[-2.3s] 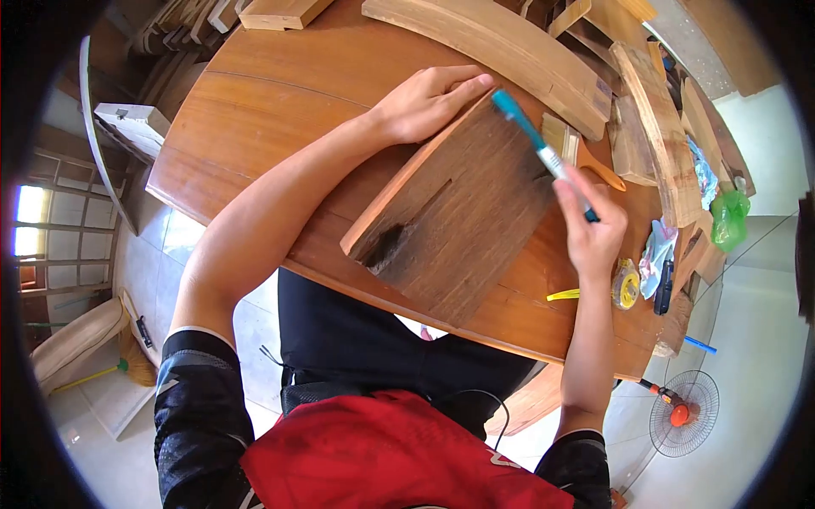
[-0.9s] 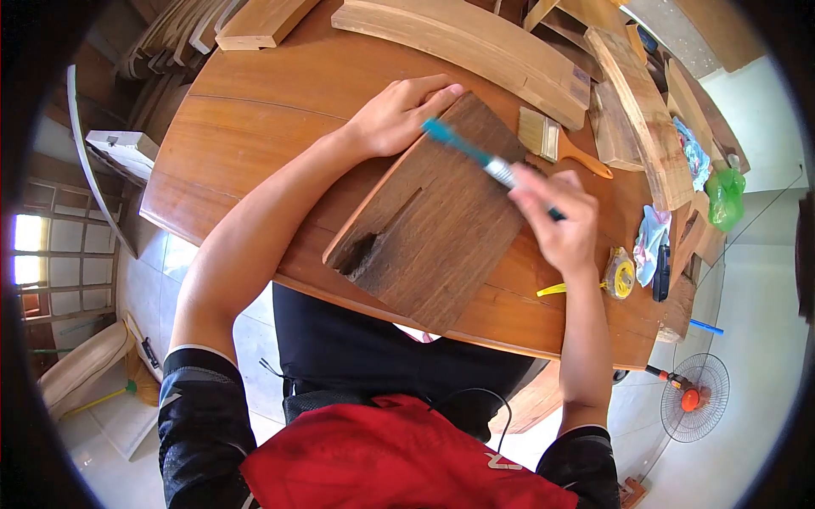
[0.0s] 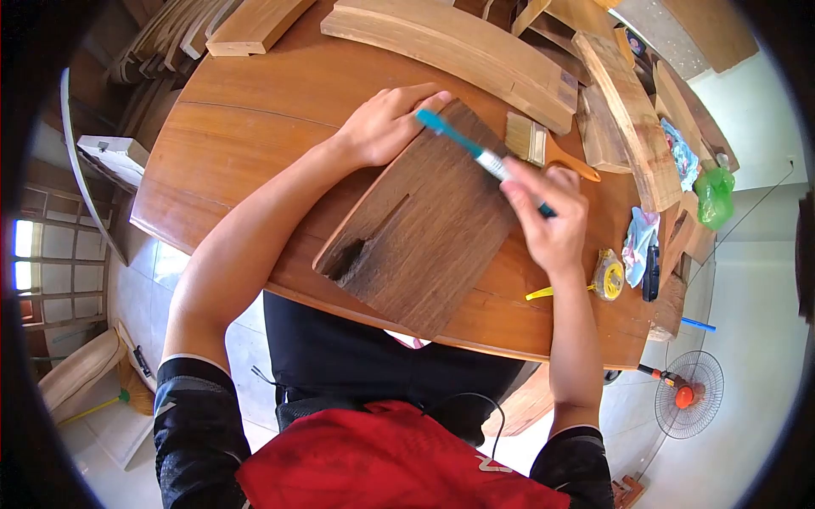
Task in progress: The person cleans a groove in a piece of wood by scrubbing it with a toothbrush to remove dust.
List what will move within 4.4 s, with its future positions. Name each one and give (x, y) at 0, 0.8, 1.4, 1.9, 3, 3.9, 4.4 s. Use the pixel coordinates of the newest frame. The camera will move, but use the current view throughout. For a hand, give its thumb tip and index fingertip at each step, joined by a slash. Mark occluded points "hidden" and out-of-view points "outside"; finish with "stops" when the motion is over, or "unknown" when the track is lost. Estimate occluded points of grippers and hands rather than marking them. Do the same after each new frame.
teal and white toothbrush: (486, 160) (497, 150) (498, 155) (502, 152) (499, 162) (488, 187) (412, 286)
right hand: (508, 185)/(513, 160) (512, 179)/(513, 157) (512, 186)/(513, 164) (517, 181)/(520, 158) (528, 189)/(532, 163) (507, 210)/(507, 187) (456, 280)/(445, 265)

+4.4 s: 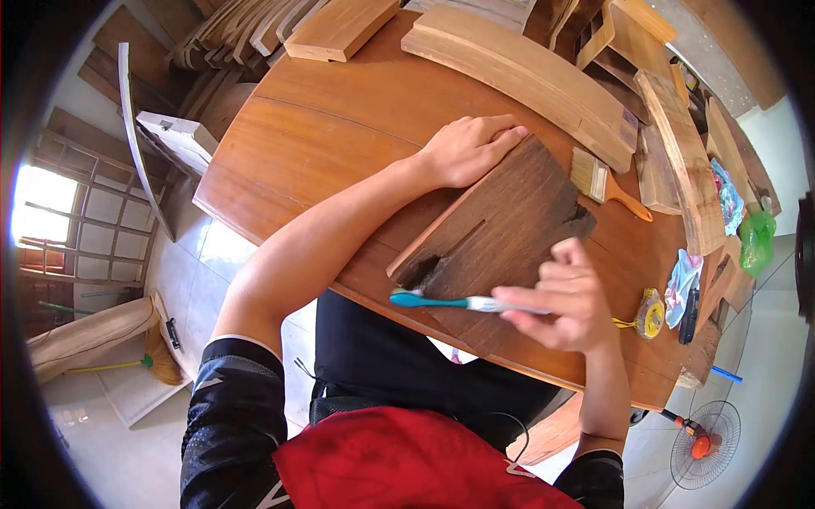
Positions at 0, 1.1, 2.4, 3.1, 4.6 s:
teal and white toothbrush: (476, 303) (562, 212) (544, 236) (533, 229) (556, 202)
right hand: (516, 303)/(510, 287) (584, 229)/(581, 208) (570, 252)/(569, 232) (559, 238)/(555, 219) (582, 218)/(576, 197)

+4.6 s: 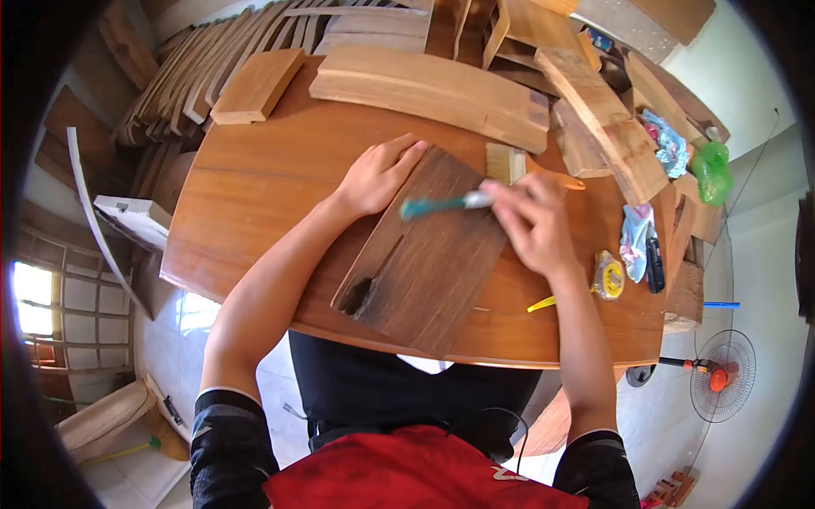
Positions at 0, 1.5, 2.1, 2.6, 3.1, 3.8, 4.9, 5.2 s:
teal and white toothbrush: (471, 200) (464, 218) (491, 206) (483, 219) (492, 204) (437, 288) (442, 299) (443, 272)
right hand: (500, 207)/(488, 189) (494, 222)/(486, 202) (510, 213)/(510, 198) (505, 216)/(503, 202) (512, 212)/(513, 201) (458, 283)/(453, 263) (463, 292)/(460, 276) (469, 262)/(464, 245)

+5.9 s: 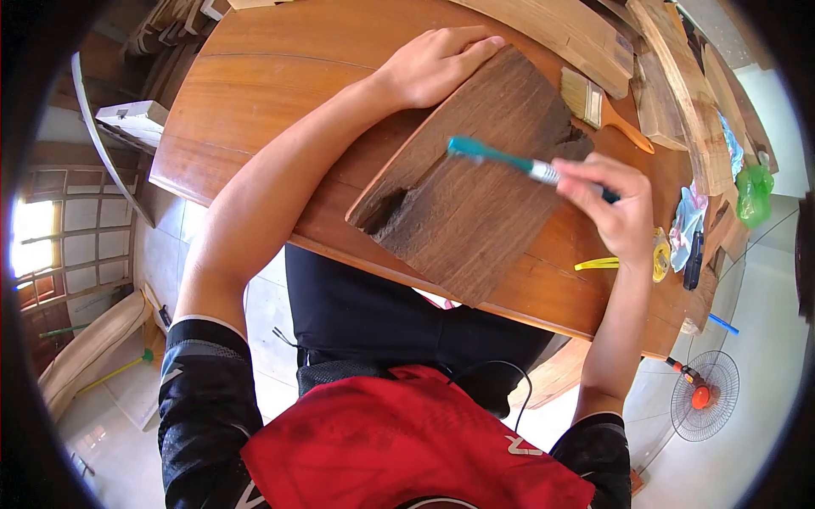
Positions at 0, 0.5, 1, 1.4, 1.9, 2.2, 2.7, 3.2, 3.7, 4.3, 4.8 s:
teal and white toothbrush: (536, 169) (535, 168) (535, 217) (538, 239) (567, 175) (581, 155) (549, 192) (574, 121) (559, 139) (570, 114) (534, 151)
left hand: (488, 50)/(489, 40) (491, 47)/(490, 39) (506, 45)/(484, 55) (502, 41)/(483, 49) (501, 35)/(481, 54) (501, 37)/(477, 54) (501, 38)/(485, 53) (500, 35)/(480, 56) (498, 34)/(479, 55) (491, 46)/(487, 50) (492, 43)/(493, 40)
right hand: (552, 224)/(543, 204) (557, 188)/(554, 165) (562, 225)/(555, 205) (566, 244)/(556, 225) (583, 198)/(580, 187) (592, 190)/(591, 184) (574, 198)/(575, 191) (598, 158)/(596, 136) (588, 168)/(582, 145) (590, 149)/(594, 126) (565, 178)/(561, 152)

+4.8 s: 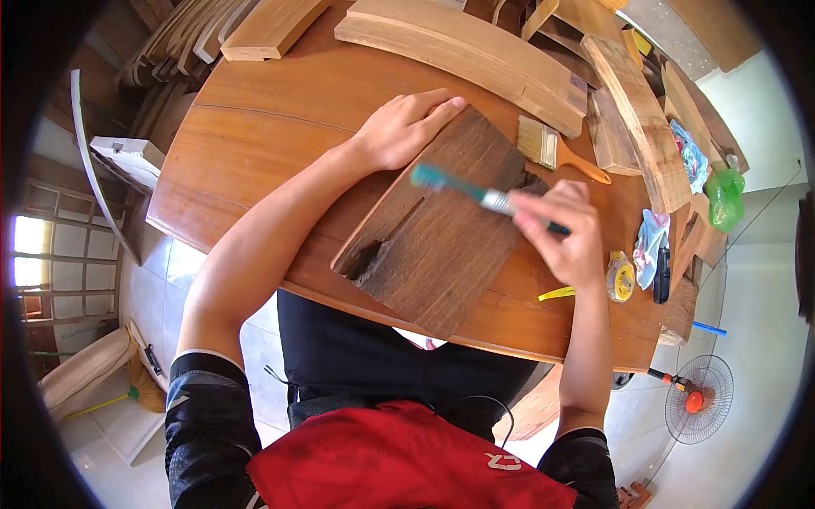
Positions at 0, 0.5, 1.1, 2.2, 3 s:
teal and white toothbrush: (490, 200) (482, 213) (463, 236) (495, 226) (528, 221)
right hand: (519, 220)/(514, 198) (512, 236)/(506, 217) (494, 255)/(487, 237) (525, 243)/(517, 225) (556, 235)/(547, 216)

